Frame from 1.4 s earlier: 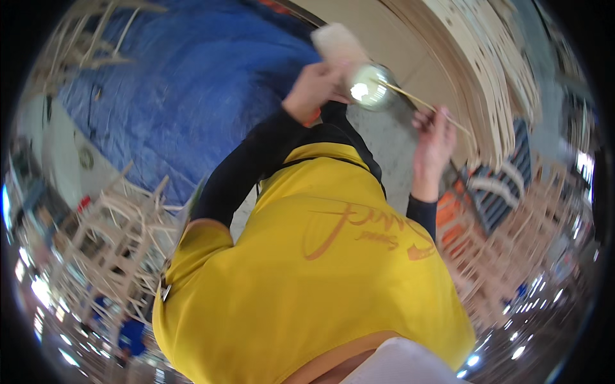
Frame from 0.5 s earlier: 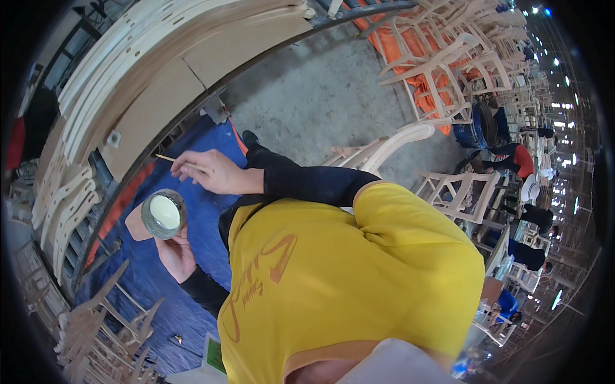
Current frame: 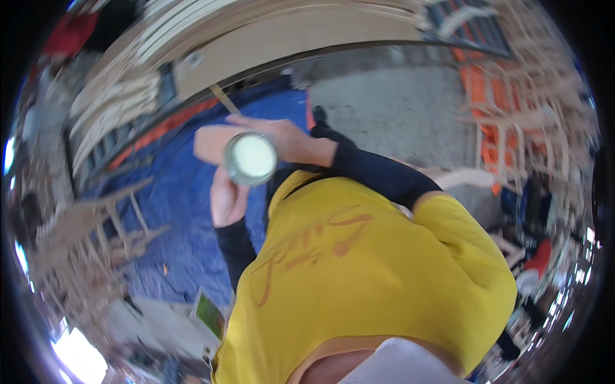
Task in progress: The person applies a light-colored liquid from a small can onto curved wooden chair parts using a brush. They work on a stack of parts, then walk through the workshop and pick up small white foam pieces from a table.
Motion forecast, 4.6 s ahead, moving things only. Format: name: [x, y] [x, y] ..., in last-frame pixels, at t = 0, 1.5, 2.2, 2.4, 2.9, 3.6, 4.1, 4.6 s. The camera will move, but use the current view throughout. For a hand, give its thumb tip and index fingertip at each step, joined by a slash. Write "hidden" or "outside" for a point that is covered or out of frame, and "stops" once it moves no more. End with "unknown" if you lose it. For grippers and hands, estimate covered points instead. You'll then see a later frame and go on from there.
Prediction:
small can of pale liquid with brown card: [250, 158] [182, 218] [152, 305] [160, 326] [160, 354] [159, 370] [159, 379] [164, 380]
thin wooden applicator stick: [229, 104] [151, 230] [153, 324] [165, 342] [166, 365] [165, 378] outside outside
left hand: [227, 160]/[239, 148] [173, 239]/[179, 221] [159, 320]/[158, 308] [168, 336]/[164, 328] [166, 362]/[164, 355] [164, 375]/[163, 371] [163, 383]/[162, 379] [168, 383]/[167, 381]
right hand: [250, 152]/[234, 122] [198, 150]/[202, 150] [128, 244]/[132, 244] [132, 282]/[135, 281] [151, 244]/[152, 241] [141, 328]/[142, 327] [140, 306]/[139, 304] [145, 328]/[145, 327]

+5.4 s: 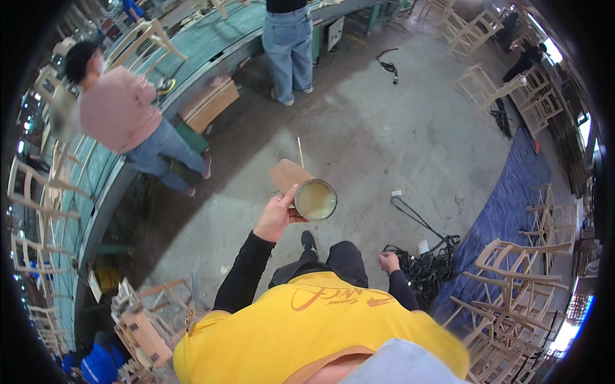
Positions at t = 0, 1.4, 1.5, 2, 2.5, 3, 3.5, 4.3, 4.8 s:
small can of pale liquid with brown card: [314, 200] [393, 7] [391, 4] [386, 4] [383, 1] outside [391, 14] [416, 89] [417, 213]
thin wooden applicator stick: [301, 155] outside outside outside [365, 1] outside [373, 11] [428, 106] [429, 247]
left hand: [293, 185]/[306, 190] [385, 1]/[389, 8] outside/[386, 4] [376, 1]/[379, 4] outside/[378, 3] outside/[379, 0] [389, 13]/[387, 18] [433, 94]/[422, 99] [436, 218]/[422, 223]
right hand: [379, 256]/[379, 257] [414, 57]/[414, 60] [411, 45]/[411, 46] [382, 10]/[382, 10] [376, 17]/[375, 17] [370, 16]/[369, 17] [364, 27]/[363, 28] [331, 68]/[329, 69] [304, 184]/[302, 183]

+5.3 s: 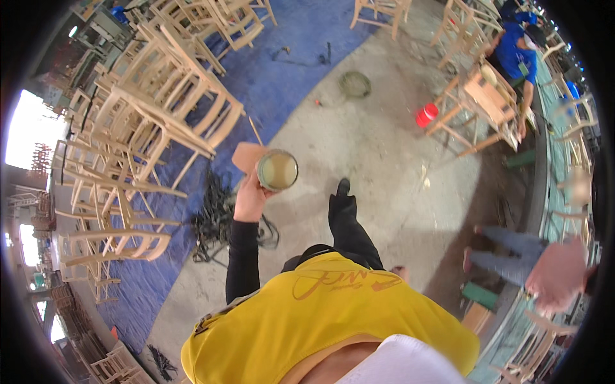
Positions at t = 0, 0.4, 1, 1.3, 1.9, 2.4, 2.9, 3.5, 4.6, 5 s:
small can of pale liquid with brown card: [277, 170] [276, 56] outside outside outside outside outside outside outside outside
thin wooden applicator stick: [257, 132] [258, 37] outside outside outside outside outside outside outside outside
left hand: [256, 173]/[267, 162] [259, 55]/[268, 55] outside outside outside outside outside outside outside outside
right hand: [393, 268]/[394, 267] [386, 102]/[388, 105] [383, 81]/[382, 85] [373, 41]/[375, 44] outside outside outside outside outside outside

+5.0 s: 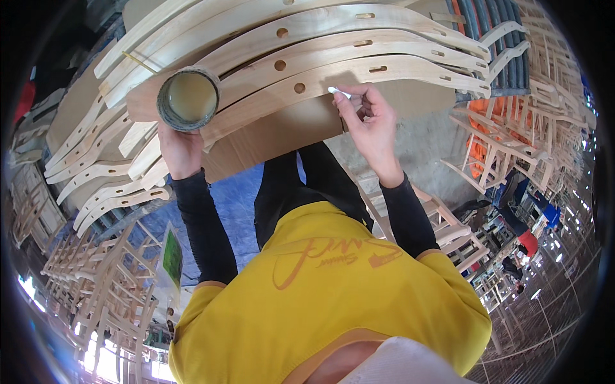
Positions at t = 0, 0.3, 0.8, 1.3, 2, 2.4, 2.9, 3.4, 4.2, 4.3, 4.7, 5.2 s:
small can of pale liquid with brown card: [187, 99] [191, 96] [195, 93] [200, 96] [182, 107] stops
thin wooden applicator stick: [142, 63] [145, 64] [145, 61] [150, 59] [130, 77] [130, 75] stops
small white chalk piece: [338, 92] [357, 69] [323, 28] [308, 28] [316, 20] [349, 10] [331, 18] [334, 17] [345, 23] [347, 18] [356, 23] [343, 29]
left hand: [164, 113]/[171, 98] [163, 112]/[172, 96] [168, 112]/[173, 95] [171, 111]/[179, 96] [160, 125]/[161, 108] [172, 124]/[168, 109] [160, 125]/[162, 111] [169, 126]/[165, 109] [155, 127]/[162, 108] stops
right hand: [339, 97]/[340, 92] [356, 73]/[359, 68] [323, 33]/[330, 29] [310, 30]/[317, 29] [316, 23]/[324, 20] [348, 13]/[356, 12] [333, 22]/[338, 22] [337, 20]/[342, 19] [348, 25]/[355, 26] [349, 19]/[356, 20] [359, 26]/[365, 27] [344, 31]/[351, 28]

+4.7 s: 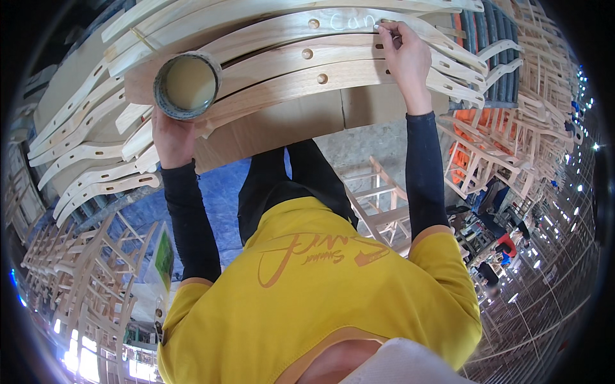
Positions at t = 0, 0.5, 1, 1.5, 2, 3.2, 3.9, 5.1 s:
small can of pale liquid with brown card: [186, 85] [188, 84] [190, 83] [194, 80] [198, 80] [193, 80] [165, 170] [220, 222]
small white chalk piece: [379, 27] [368, 30] [369, 30] [305, 28] [296, 29] [445, 75] [330, 88] hidden
right hand: [382, 31]/[386, 32] [369, 33]/[374, 31] [371, 33]/[377, 34] [303, 31]/[312, 27] [294, 33]/[304, 31] [446, 81]/[444, 82] [336, 91]/[334, 90] [390, 97]/[387, 96]

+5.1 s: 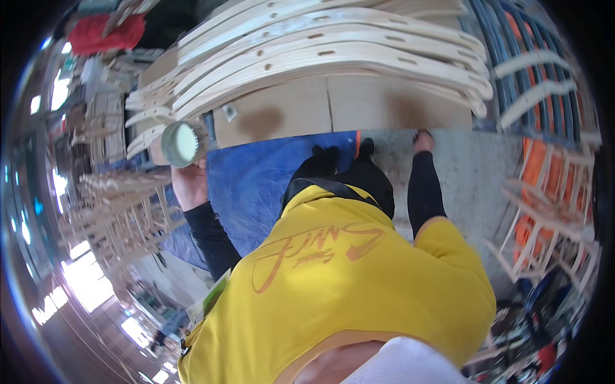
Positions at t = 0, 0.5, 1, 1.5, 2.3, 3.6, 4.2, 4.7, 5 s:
small can of pale liquid with brown card: [183, 143] [255, 133] [329, 123] [255, 99] [304, 52] [337, 64] [326, 66] [327, 62] [326, 58]
thin wooden applicator stick: hidden hidden [344, 49] [413, 81] [352, 59] [442, 59] [437, 54] [420, 54] [422, 54]
left hand: [174, 158]/[181, 143] [228, 127]/[243, 118] [310, 88]/[328, 99] [230, 88]/[245, 89] [270, 39]/[288, 44] [308, 46]/[323, 57] [297, 49]/[313, 58] [298, 46]/[312, 56] [296, 42]/[312, 52]
right hand: [421, 126]/[418, 126] [405, 135]/[407, 129] [334, 87]/[333, 65] [413, 64]/[404, 66] [331, 61]/[339, 58] [438, 53]/[444, 57] [426, 53]/[435, 56] [410, 53]/[416, 53] [412, 54]/[417, 56]

